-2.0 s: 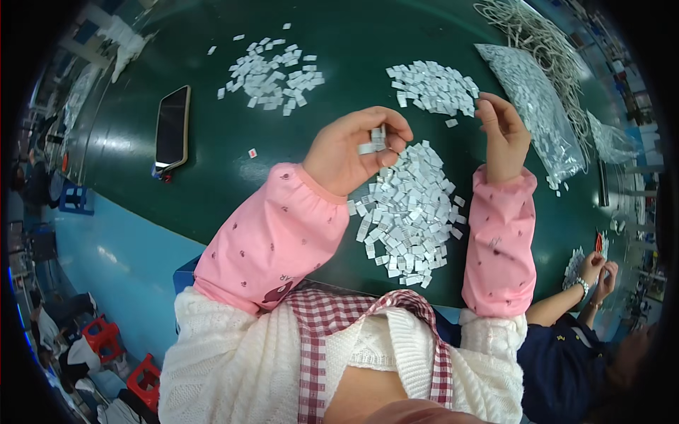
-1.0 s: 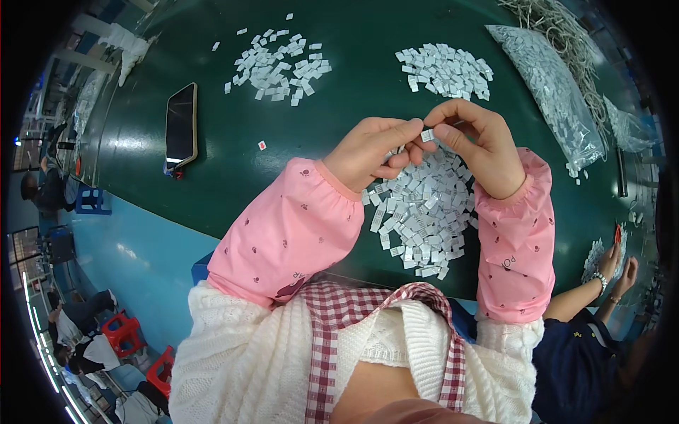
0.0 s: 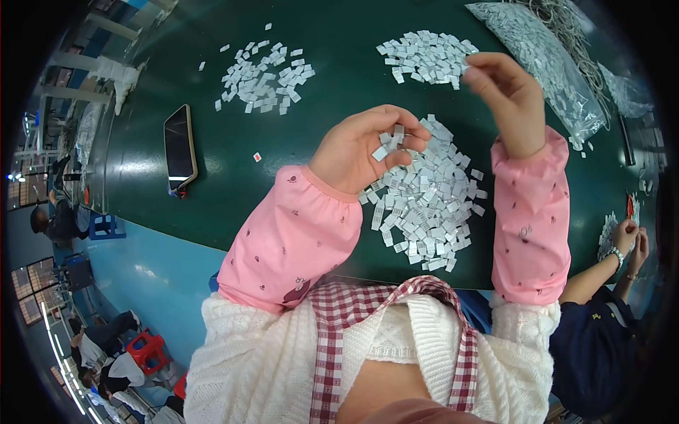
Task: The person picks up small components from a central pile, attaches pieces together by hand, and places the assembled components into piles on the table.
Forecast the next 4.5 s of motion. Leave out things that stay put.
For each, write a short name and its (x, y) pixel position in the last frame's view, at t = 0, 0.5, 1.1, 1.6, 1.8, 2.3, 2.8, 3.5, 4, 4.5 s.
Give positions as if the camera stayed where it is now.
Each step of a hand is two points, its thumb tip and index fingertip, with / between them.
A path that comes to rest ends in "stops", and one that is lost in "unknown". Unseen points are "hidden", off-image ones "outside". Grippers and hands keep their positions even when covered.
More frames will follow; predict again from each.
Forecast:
small white connector: (455, 83) (458, 82) (424, 114) (403, 108) (439, 117) (517, 130) (530, 131) (491, 137) (456, 152) (434, 149)
left hand: (391, 109)/(411, 124) (393, 109)/(409, 127) (406, 107)/(414, 113) (395, 111)/(401, 120) (399, 122)/(408, 128) (412, 146)/(414, 144) (444, 190)/(454, 180) (446, 155)/(450, 148) (457, 155)/(459, 136) (432, 141)/(434, 134)
right hand: (472, 77)/(468, 66) (460, 88)/(467, 85) (433, 111)/(429, 117) (422, 113)/(414, 105) (458, 123)/(451, 111) (522, 142)/(525, 128) (535, 139)/(539, 131) (504, 139)/(500, 130) (473, 156)/(469, 145) (446, 165)/(451, 141)

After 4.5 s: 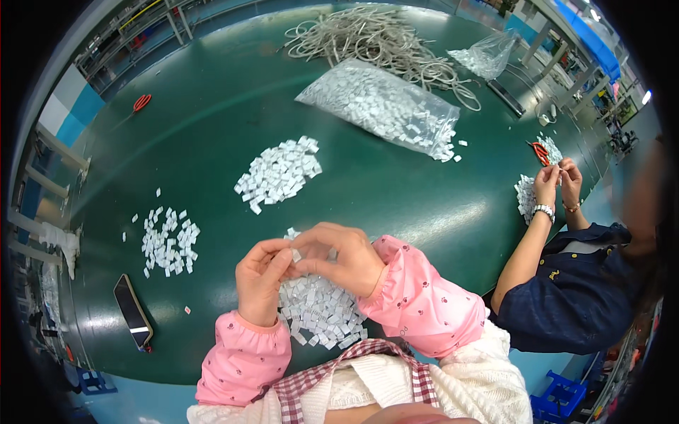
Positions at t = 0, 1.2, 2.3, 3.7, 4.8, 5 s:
left hand: (288, 252)/(290, 243) (295, 252)/(294, 238) (242, 414)/outside (280, 255)/(284, 237) (288, 263)/(293, 244) (288, 264)/(293, 245)
right hand: (304, 266)/(299, 245) (307, 265)/(304, 243) (301, 156)/(298, 145) (297, 167)/(299, 161) (295, 157)/(296, 147) (294, 158)/(296, 146)

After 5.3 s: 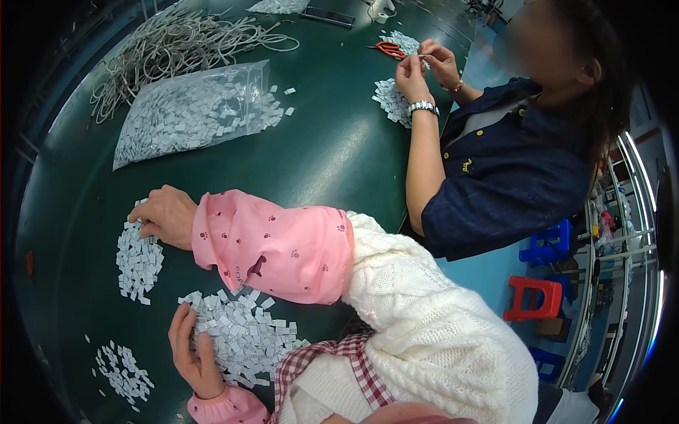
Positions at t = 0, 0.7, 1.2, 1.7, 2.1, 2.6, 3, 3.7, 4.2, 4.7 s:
small white connector: hidden hidden (152, 340) (153, 336) (157, 335) (157, 335) (156, 334) (155, 324) (155, 316) (158, 325)
left hand: (203, 335)/(194, 315) (169, 339)/(160, 321) (152, 348)/(153, 336) (156, 342)/(147, 332) (159, 340)/(148, 328) (158, 339)/(150, 329) (157, 338)/(148, 325) (157, 332)/(151, 321) (156, 320)/(148, 305) (161, 329)/(152, 314)
right hand: (145, 234)/(138, 222) (137, 261)/(126, 256) (166, 342)/(158, 338) (144, 273)/(137, 265) (154, 276)/(148, 265) (155, 271)/(150, 265) (154, 264)/(149, 264) (183, 227)/(167, 232) (305, 241)/(299, 234) (198, 241)/(189, 232)

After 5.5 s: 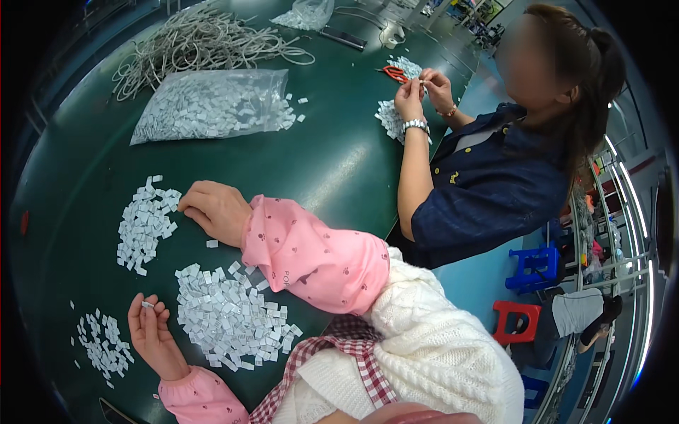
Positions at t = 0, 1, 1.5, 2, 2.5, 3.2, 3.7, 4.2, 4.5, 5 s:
small white connector: (147, 305) (163, 300) (169, 296) (173, 291) (173, 291) hidden hidden hidden hidden hidden
small white connector: hidden hidden hidden hidden hidden (177, 223) (180, 225) (166, 280) (170, 297) (170, 302)
left hand: (147, 310)/(140, 295) (164, 303)/(156, 289) (167, 303)/(166, 286) (163, 302)/(175, 292) (164, 301)/(175, 292) (200, 303)/(197, 298) (188, 301)/(185, 293) (170, 302)/(167, 288) (168, 304)/(172, 296) (169, 307)/(161, 300)
right hand: (190, 212)/(186, 209) (177, 303)/(162, 289) (181, 300)/(163, 292) (183, 298)/(172, 284) (182, 298)/(173, 285) (188, 208)/(183, 197) (187, 216)/(186, 213) (177, 281)/(175, 273) (180, 299)/(180, 293) (173, 294)/(170, 290)

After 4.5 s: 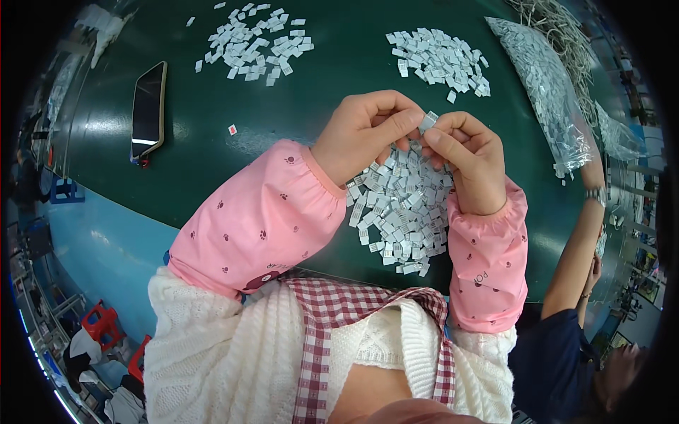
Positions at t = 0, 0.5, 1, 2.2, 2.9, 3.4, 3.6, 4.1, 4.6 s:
small white connector: (428, 123) (431, 128) (430, 119) (425, 127) (404, 120) (384, 121) stops
small white connector: hidden hidden hidden hidden hidden (473, 95) (473, 95) (474, 95) (438, 94)
left hand: (416, 121)/(419, 122) (410, 122)/(426, 114) (420, 129)/(428, 112) (412, 118)/(423, 123) (397, 108)/(412, 117) (389, 97)/(412, 103) (391, 99)/(411, 104) (393, 101)/(413, 107) (399, 100)/(420, 104)
right hand: (430, 136)/(430, 133) (443, 131)/(437, 122) (436, 132)/(440, 109) (414, 140)/(434, 129) (480, 113)/(479, 110) (484, 100)/(483, 89) (480, 101)/(480, 93) (472, 100)/(477, 96) (455, 102)/(460, 97)

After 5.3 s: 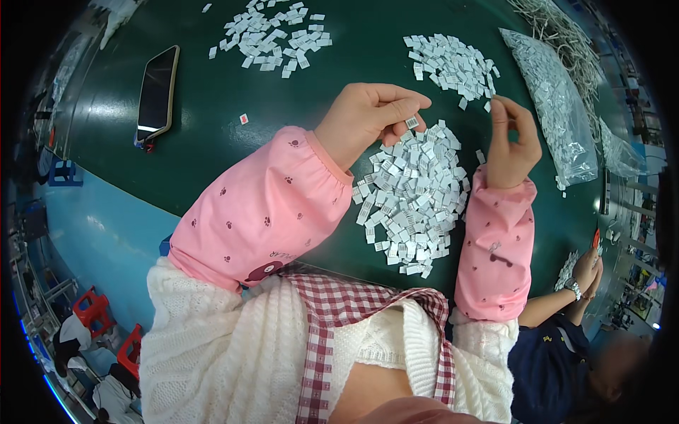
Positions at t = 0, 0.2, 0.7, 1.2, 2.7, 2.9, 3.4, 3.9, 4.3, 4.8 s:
small white connector: hidden hidden hidden (488, 104) (434, 119) (430, 125) (430, 128) hidden hidden hidden
left hand: (417, 102)/(428, 106) (410, 108)/(417, 108) (404, 105)/(411, 112) (408, 106)/(418, 116) (422, 111)/(430, 129) (419, 118)/(428, 135) (421, 118)/(427, 138) (401, 100)/(417, 130) (397, 109)/(418, 111) (409, 145)/(427, 141)
right hand: (494, 105)/(496, 100) (501, 106)/(506, 100) (498, 111)/(496, 102) (490, 110)/(492, 108) (437, 135)/(448, 126) (434, 136)/(448, 119) (427, 140)/(441, 124) (531, 137)/(531, 132) (491, 156)/(492, 144) (465, 164)/(470, 159)

